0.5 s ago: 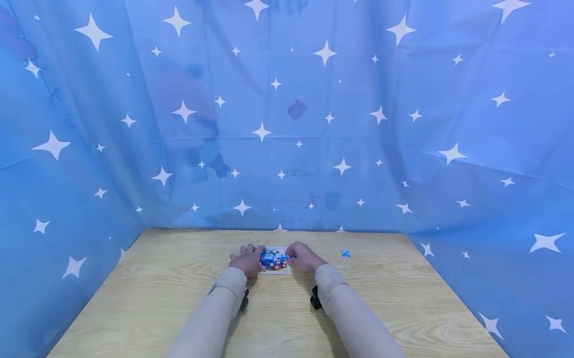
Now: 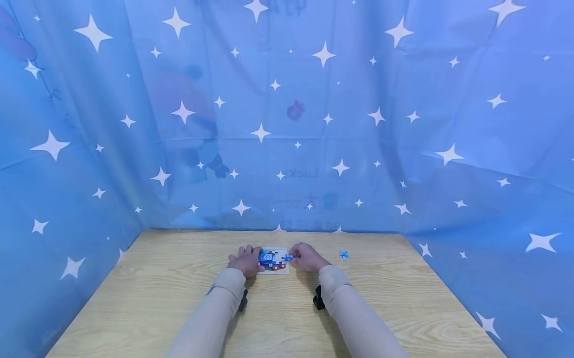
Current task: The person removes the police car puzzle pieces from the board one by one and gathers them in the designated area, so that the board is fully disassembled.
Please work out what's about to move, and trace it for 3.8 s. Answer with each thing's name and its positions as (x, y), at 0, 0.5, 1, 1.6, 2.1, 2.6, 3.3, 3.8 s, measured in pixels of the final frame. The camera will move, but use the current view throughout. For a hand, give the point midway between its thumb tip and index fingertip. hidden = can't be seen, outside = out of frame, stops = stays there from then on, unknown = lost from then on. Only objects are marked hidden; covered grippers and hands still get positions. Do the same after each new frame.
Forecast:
blue jigsaw piece: (288, 258) (293, 257) (299, 257) (306, 258) (310, 257) (314, 259) (322, 259) (329, 260)
right hand: (298, 259) (303, 258) (309, 258) (316, 259) (320, 259) (325, 259) (333, 260) (340, 261)

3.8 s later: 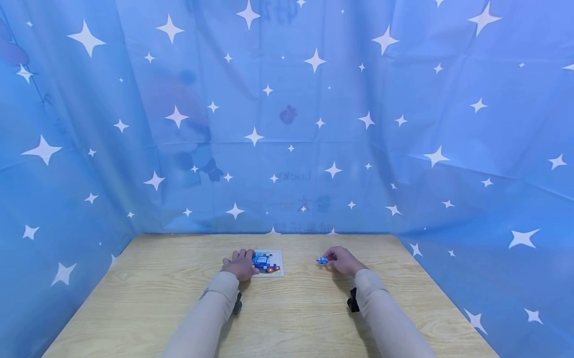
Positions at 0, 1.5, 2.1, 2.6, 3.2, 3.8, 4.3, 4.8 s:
blue jigsaw piece: (323, 261) (341, 266) stops
right hand: (333, 262) (351, 267) (352, 267) (351, 267) (331, 255) (289, 265) (285, 271) (284, 270)

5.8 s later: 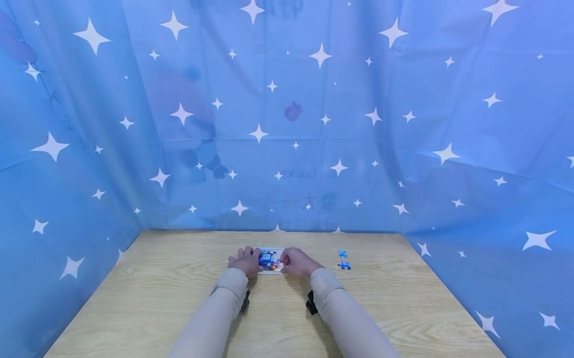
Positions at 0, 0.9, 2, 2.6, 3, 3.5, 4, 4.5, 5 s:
red and dark blue jigsaw piece: (279, 264) (280, 264) (296, 263) (307, 265) (315, 266) (325, 266) (334, 268) (345, 269) (348, 273)
right hand: (288, 268) (290, 269) (305, 268) (317, 269) (325, 270) (334, 271) (344, 272) (354, 274) (359, 278)

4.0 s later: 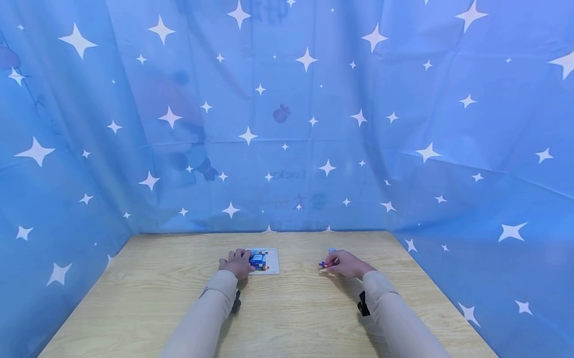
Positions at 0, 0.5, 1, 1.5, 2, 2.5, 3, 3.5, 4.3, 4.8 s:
red and dark blue jigsaw piece: (325, 266) (335, 266) (338, 270) stops
right hand: (334, 270) (344, 271) (349, 274) (350, 278) (350, 280) (349, 279) (337, 264) (307, 260) (279, 256) (275, 254)

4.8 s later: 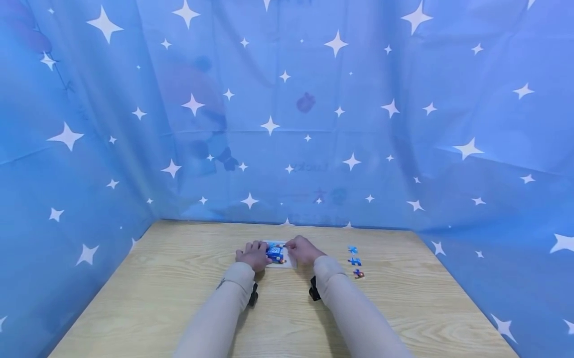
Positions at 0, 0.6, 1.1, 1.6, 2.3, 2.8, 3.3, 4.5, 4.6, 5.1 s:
light blue and white jigsaw piece: (280, 246) (281, 245) (280, 244) (281, 245) (281, 244) (282, 243) (289, 241) (313, 242) (314, 242) (320, 241)
right hand: (294, 249) (292, 245) (289, 244) (288, 244) (287, 245) (291, 244) (298, 243) (322, 244) (324, 244) (330, 244)

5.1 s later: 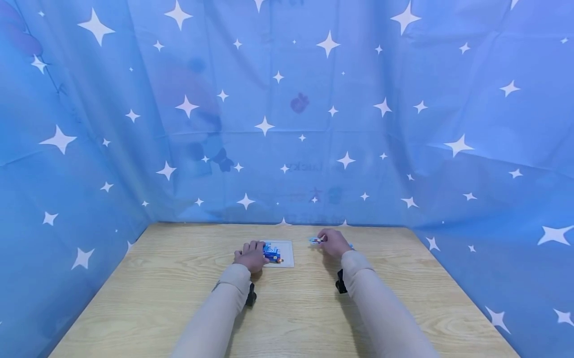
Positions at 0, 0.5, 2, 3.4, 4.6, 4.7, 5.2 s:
right hand: (326, 242) (330, 243) (332, 246) (298, 247) (282, 251) stops

